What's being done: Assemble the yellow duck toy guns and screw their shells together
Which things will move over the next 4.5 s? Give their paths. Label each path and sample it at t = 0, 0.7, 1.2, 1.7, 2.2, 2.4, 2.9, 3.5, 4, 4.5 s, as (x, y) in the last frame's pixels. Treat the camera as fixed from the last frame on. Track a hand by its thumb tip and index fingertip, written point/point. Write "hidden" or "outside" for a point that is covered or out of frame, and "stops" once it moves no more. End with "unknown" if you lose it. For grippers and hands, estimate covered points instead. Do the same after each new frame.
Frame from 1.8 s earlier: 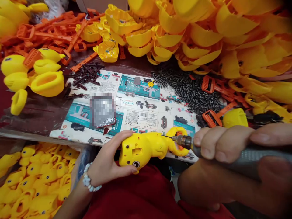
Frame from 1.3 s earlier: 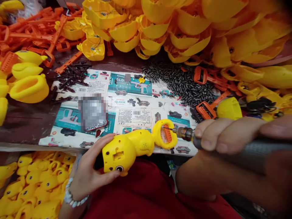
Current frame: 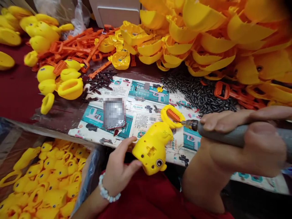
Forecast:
grey electric screwdriver: (240, 135) (240, 146) (239, 149) (234, 185) (231, 186) (230, 187) (279, 97) (272, 57) (273, 62) (242, 130)
yellow duck toy gun with orange trigger: (158, 137) (155, 137) (155, 137) (155, 137) (155, 137) (155, 137) (160, 136) (161, 132) (161, 132) (156, 146)
left hand: (140, 153)/(133, 135) (121, 116)/(122, 118) (120, 118)/(122, 120) (142, 144)/(138, 137) (140, 145)/(139, 137) (141, 145)/(141, 138) (157, 180)/(157, 152) (165, 165)/(167, 154) (160, 165)/(167, 155) (129, 134)/(132, 128)
right hand: (241, 125)/(260, 113) (244, 142)/(257, 127) (237, 145)/(253, 130) unknown

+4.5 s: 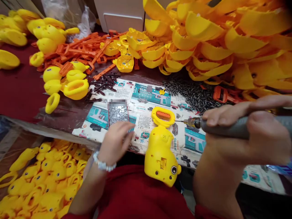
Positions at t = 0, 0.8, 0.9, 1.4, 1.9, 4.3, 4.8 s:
grey electric screwdriver: (242, 128) (247, 156) (248, 161) (257, 141) (263, 93) hidden hidden
yellow duck toy gun with orange trigger: (161, 146) (161, 146) (161, 146) (161, 145) (162, 140) hidden hidden
yellow duck half shell: (52, 86) (52, 86) (52, 86) (52, 86) (52, 86) (38, 84) (136, 119)
left hand: (134, 134)/(137, 128) (143, 132)/(144, 134) (147, 136)/(148, 137) (156, 149)/(158, 135) (179, 190)/(178, 166) (41, 106)/(45, 102) (110, 163)/(125, 147)
right hand: (244, 114)/(261, 103) (238, 150)/(242, 140) (239, 157)/(241, 145) (221, 119)/(238, 115) (222, 91)/(236, 87) unknown

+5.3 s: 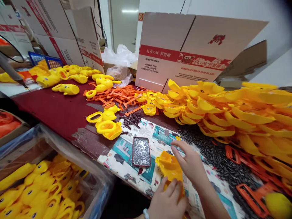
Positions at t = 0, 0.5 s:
yellow duck half shell: (172, 176) (167, 183)
left hand: (186, 207)/(185, 195) outside/(180, 197)
right hand: (170, 146)/(168, 145) (136, 126)/(139, 125)

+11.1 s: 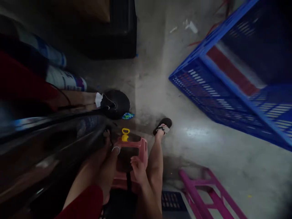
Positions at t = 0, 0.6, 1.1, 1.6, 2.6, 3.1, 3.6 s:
yellow duck half shell: (125, 136) (136, 173) hidden hidden hidden hidden hidden

